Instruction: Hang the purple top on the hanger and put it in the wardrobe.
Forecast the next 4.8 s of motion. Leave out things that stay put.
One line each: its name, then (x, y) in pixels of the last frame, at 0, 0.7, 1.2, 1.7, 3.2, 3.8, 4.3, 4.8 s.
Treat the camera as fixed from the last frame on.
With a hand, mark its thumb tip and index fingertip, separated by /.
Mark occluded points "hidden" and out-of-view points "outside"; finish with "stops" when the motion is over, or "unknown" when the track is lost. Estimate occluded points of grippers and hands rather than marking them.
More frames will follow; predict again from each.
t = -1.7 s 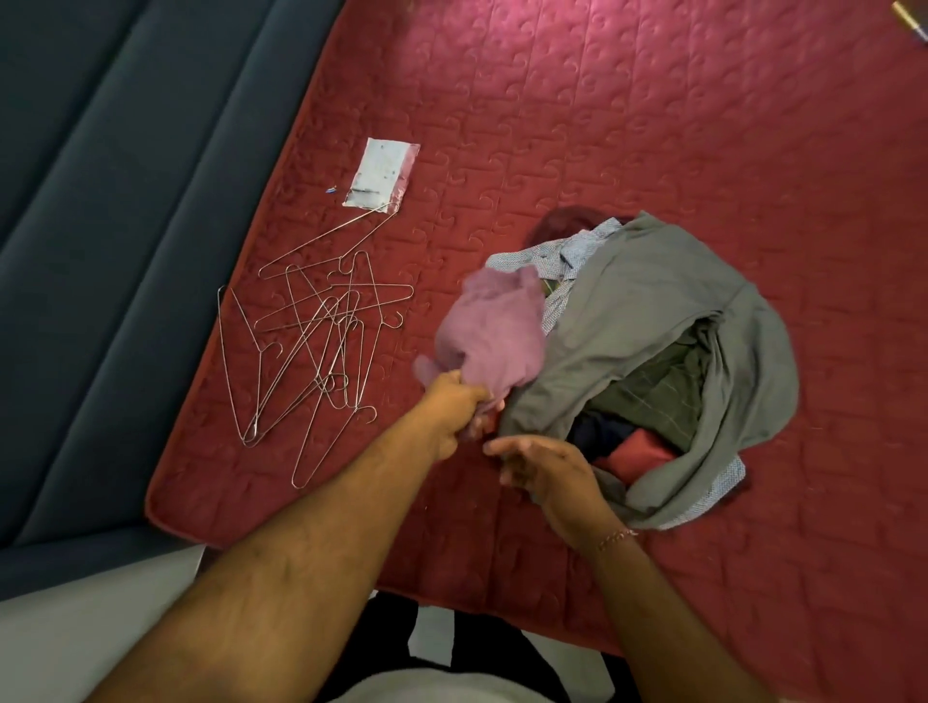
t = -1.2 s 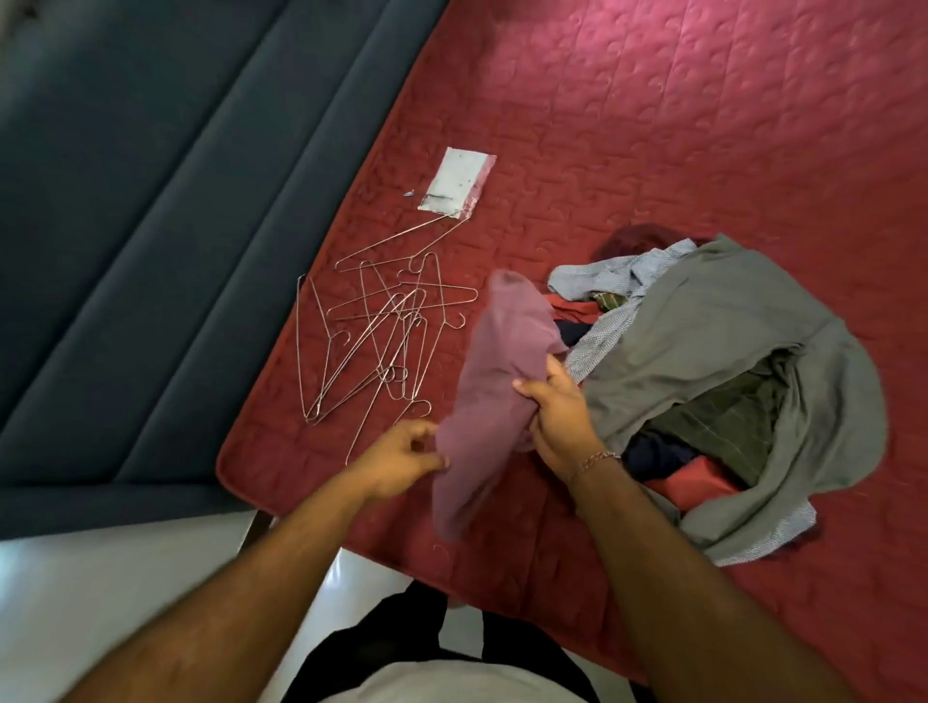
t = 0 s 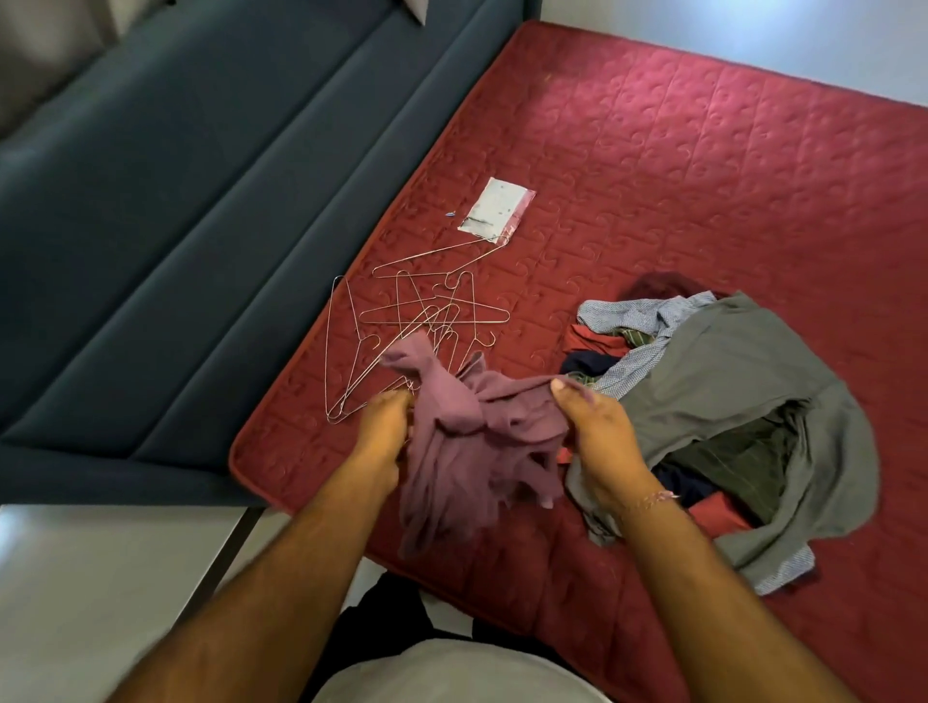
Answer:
purple polo top: (471, 442) (393, 387) (356, 385) (356, 423) (458, 446) (461, 452) (462, 465) (415, 436)
left hand: (414, 394)/(427, 398) (400, 321)/(409, 320) (360, 318)/(336, 279) (362, 341)/(368, 345) (366, 443)/(373, 430) (360, 416)/(370, 431) (452, 453)/(435, 389) (358, 417)/(363, 393)
right hand: (549, 381)/(535, 396) (396, 366)/(432, 325) (423, 324)/(396, 327) (382, 405)/(400, 394) (527, 375)/(540, 387) (548, 379)/(556, 401) (465, 412)/(483, 422) (477, 378)/(486, 389)

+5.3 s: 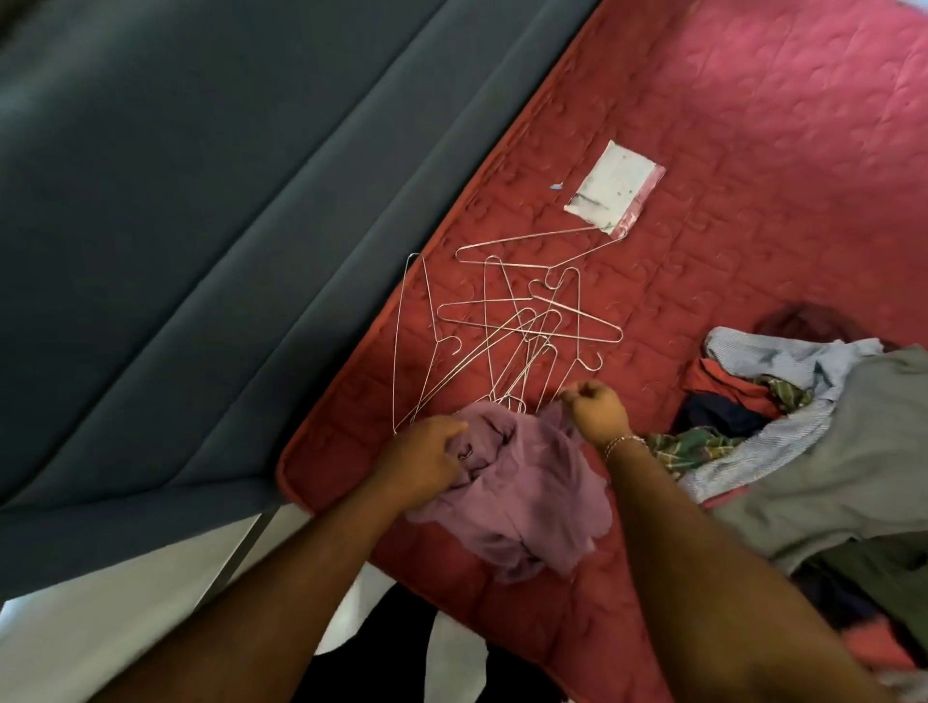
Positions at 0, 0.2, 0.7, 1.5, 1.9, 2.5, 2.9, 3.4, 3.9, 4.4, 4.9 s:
purple polo top: (519, 486) (509, 478) (495, 479) (576, 542) (603, 588) (727, 687) outside outside outside (798, 702) (803, 676)
wire hanger: (566, 348) (568, 352) (561, 337) (649, 432) (753, 413) (710, 436) (789, 356) outside (782, 381) (767, 417) (712, 416)
left hand: (454, 466)/(464, 430) (436, 453)/(444, 416) (429, 466)/(441, 428) (528, 475)/(560, 434) (562, 517)/(578, 473) (747, 456)/(799, 460) (925, 541)/outside outside outside (695, 549)/(869, 524) (634, 507)/(800, 468)
right hand: (560, 400)/(564, 406) (560, 393)/(556, 398) (554, 374)/(572, 372) (725, 457)/(705, 452) (830, 488)/(786, 471) outside outside outside outside outside outside/(913, 486)

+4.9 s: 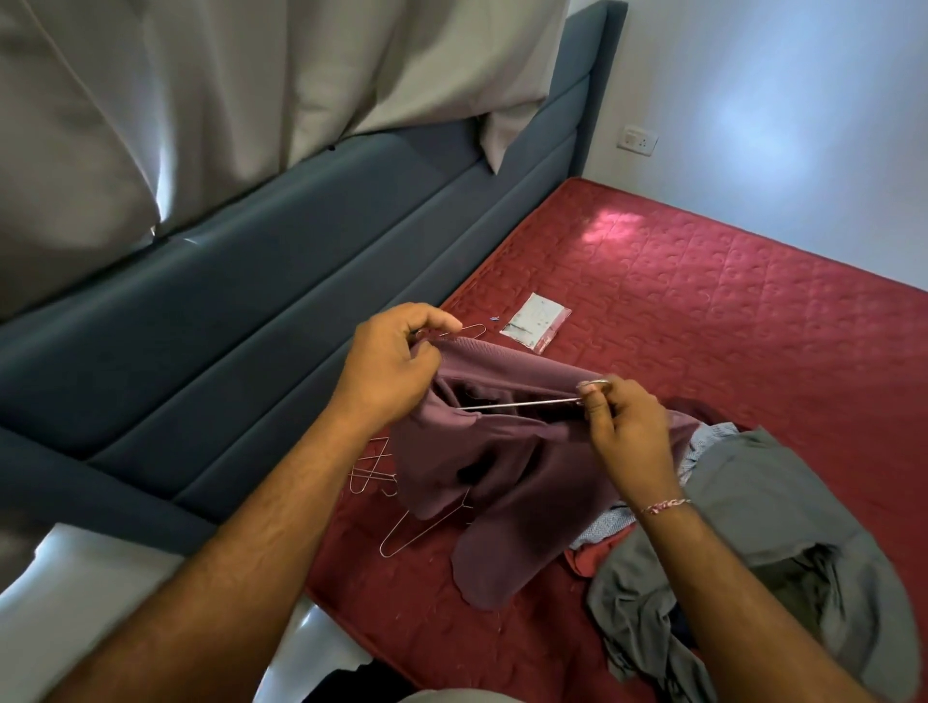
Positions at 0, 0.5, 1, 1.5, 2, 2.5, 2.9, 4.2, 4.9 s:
purple polo top: (515, 464) (513, 483) (543, 471) (528, 460) (323, 473) outside hidden hidden hidden
wire hanger: (536, 409) (543, 418) (553, 388) (547, 359) (133, 403) hidden hidden hidden hidden
left hand: (416, 352)/(459, 328) (513, 353)/(556, 331) (488, 386)/(533, 326) (481, 348)/(489, 340) outside/(8, 395) unknown
right hand: (589, 384)/(577, 392) (540, 378)/(528, 400) (575, 338)/(561, 363) (587, 347)/(583, 300) (363, 319)/(348, 319) unknown

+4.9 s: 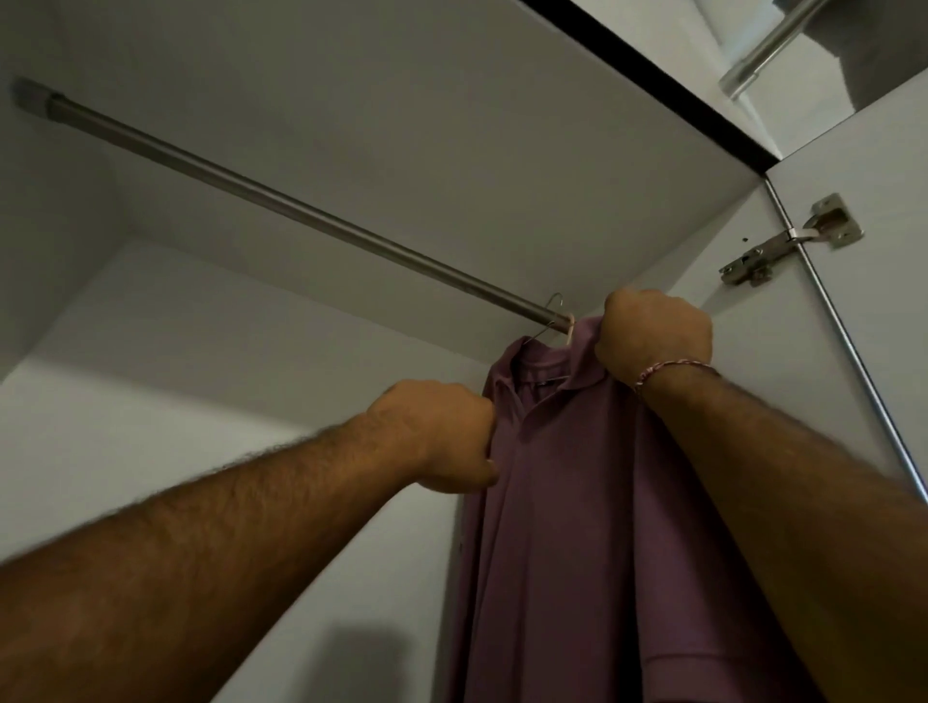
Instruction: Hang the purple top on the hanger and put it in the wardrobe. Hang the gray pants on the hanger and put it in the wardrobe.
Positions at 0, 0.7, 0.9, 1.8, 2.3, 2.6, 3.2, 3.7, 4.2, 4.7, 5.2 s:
purple polo top: (580, 529) (559, 563) (545, 625) hidden hidden hidden hidden hidden hidden hidden hidden
wire hanger: (548, 358) (538, 370) (538, 375) hidden hidden hidden hidden hidden hidden hidden hidden
left hand: (493, 462)/(468, 453) (510, 516)/(484, 498) (535, 562)/(527, 516) unknown
right hand: (607, 319)/(618, 329) (611, 351)/(621, 337) (636, 390)/(655, 335) unknown

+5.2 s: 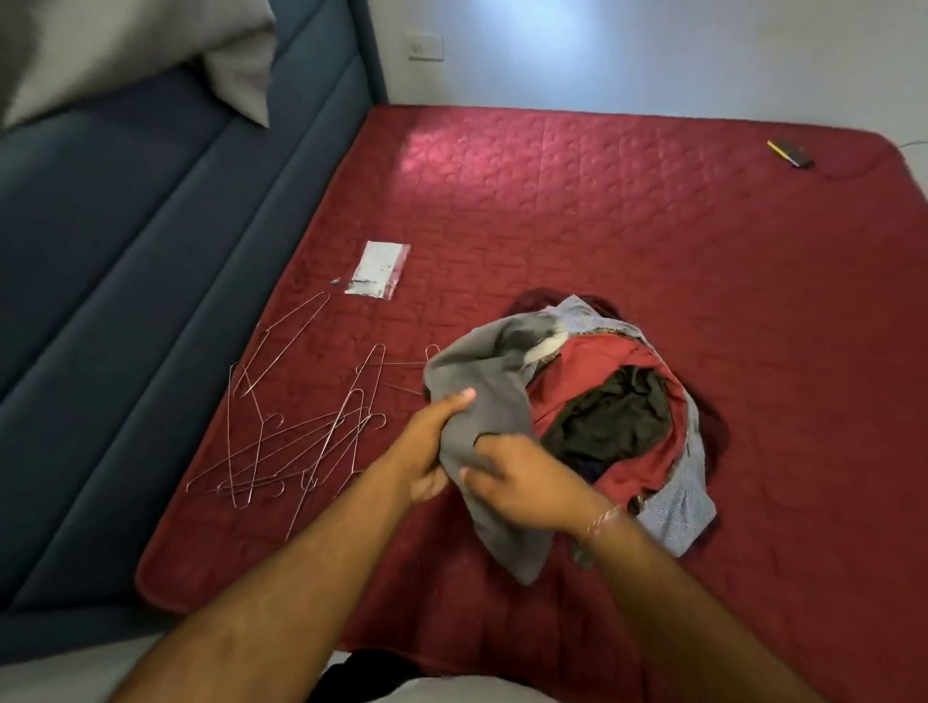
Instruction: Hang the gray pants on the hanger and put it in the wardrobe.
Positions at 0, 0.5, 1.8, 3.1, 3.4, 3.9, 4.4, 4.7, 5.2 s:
gray pants: (490, 413) (413, 472) (354, 505) (422, 511) (423, 514) (432, 503) (419, 504) (419, 520) (414, 534)
left hand: (479, 401)/(494, 410) (369, 477)/(390, 436) (187, 437)/(210, 419) (290, 406)/(304, 404) (298, 412)/(312, 405) (354, 421)/(352, 408) (339, 408)/(359, 365) (334, 431)/(362, 421) (329, 450)/(364, 417)
right hand: (463, 469)/(482, 479) (454, 441)/(433, 459) (304, 478)/(278, 460) (325, 415)/(333, 416) (345, 408)/(351, 407) (351, 401)/(349, 395) (394, 396)/(376, 391) (396, 403)/(363, 404) (377, 421)/(382, 422)

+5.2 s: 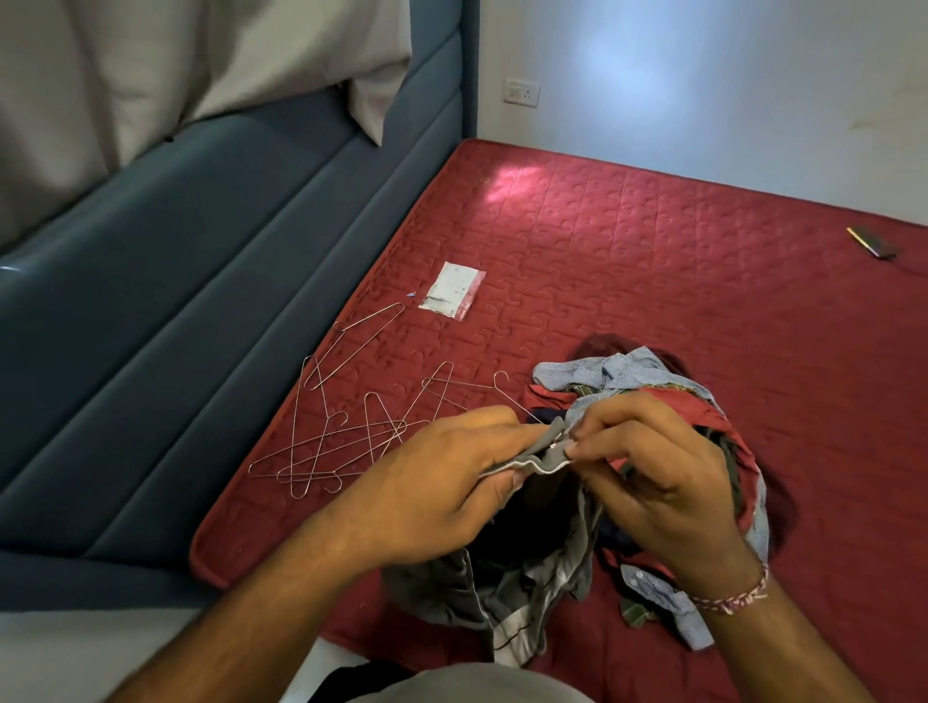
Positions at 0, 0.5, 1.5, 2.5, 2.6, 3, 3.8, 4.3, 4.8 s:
gray pants: (500, 558) (498, 568) (470, 499) (394, 455) (389, 453) (371, 429) (461, 286) (438, 283) (479, 205)
left hand: (522, 464)/(556, 440) (515, 477)/(560, 444) (326, 429)/(344, 417) (253, 365)/(274, 362) (250, 367)/(271, 363) (259, 320)/(258, 315) (270, 43)/(298, 64) outside/(485, 32) outside
right hand: (568, 445)/(574, 448) (569, 444)/(576, 450) (586, 471)/(554, 442) (560, 422)/(539, 402) (562, 413)/(541, 400) (533, 442)/(541, 390) (828, 106)/(849, 62) (573, 4)/outside outside

